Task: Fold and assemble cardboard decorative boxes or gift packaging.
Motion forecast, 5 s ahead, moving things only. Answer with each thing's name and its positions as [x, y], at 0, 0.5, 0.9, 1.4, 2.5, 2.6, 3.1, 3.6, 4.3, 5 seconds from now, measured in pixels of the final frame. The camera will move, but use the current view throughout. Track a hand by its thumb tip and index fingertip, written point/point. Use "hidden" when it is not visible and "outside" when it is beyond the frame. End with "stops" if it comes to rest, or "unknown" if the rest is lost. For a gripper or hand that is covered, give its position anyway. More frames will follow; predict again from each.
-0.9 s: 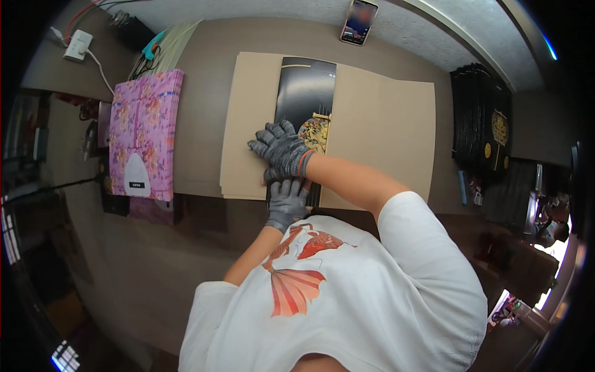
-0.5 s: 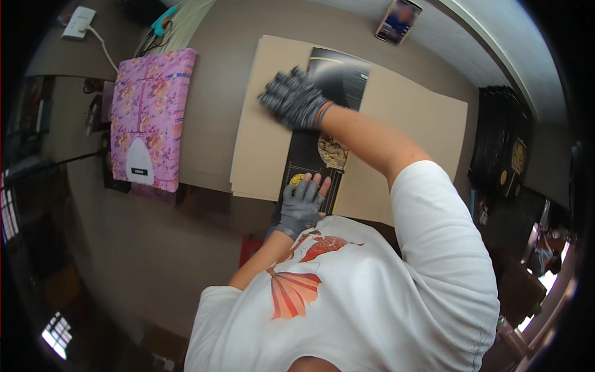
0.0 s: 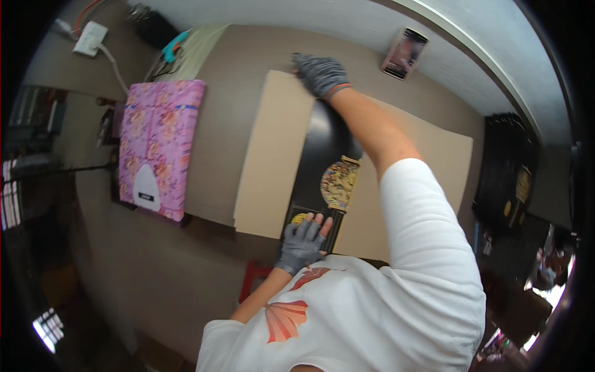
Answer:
left hand: [324, 252]/[328, 220] [315, 256]/[317, 231] [247, 226]/[247, 215] [344, 194]/[343, 152] [335, 176]/[340, 149] stops
right hand: [298, 73]/[298, 61] [254, 211]/[240, 197] [247, 259]/[229, 248] [454, 228]/[473, 220] [354, 200]/[371, 174] stops

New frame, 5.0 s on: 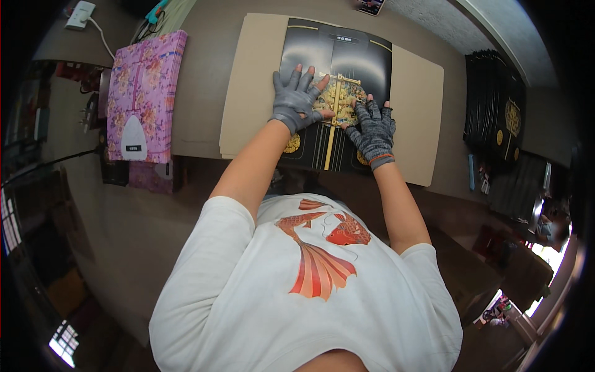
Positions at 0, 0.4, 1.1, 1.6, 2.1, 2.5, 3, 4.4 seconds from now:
black and gold printed cardboard sheet: [336, 96] [336, 96] [332, 101] [330, 106] [330, 99] [328, 101] [332, 101] [348, 101]
left hand: [331, 109]/[326, 77] [330, 112]/[329, 82] [324, 118]/[324, 88] [320, 124]/[326, 91] [321, 114]/[325, 85] [312, 98]/[312, 78] [275, 151]/[271, 154] [285, 155]/[289, 157]
right hand: [344, 126]/[357, 101] [345, 127]/[357, 101] [359, 84]/[361, 69] [372, 31]/[379, 21] [350, 130]/[356, 102] [353, 188]/[369, 166] [372, 167]/[375, 162] [382, 164]/[376, 162]

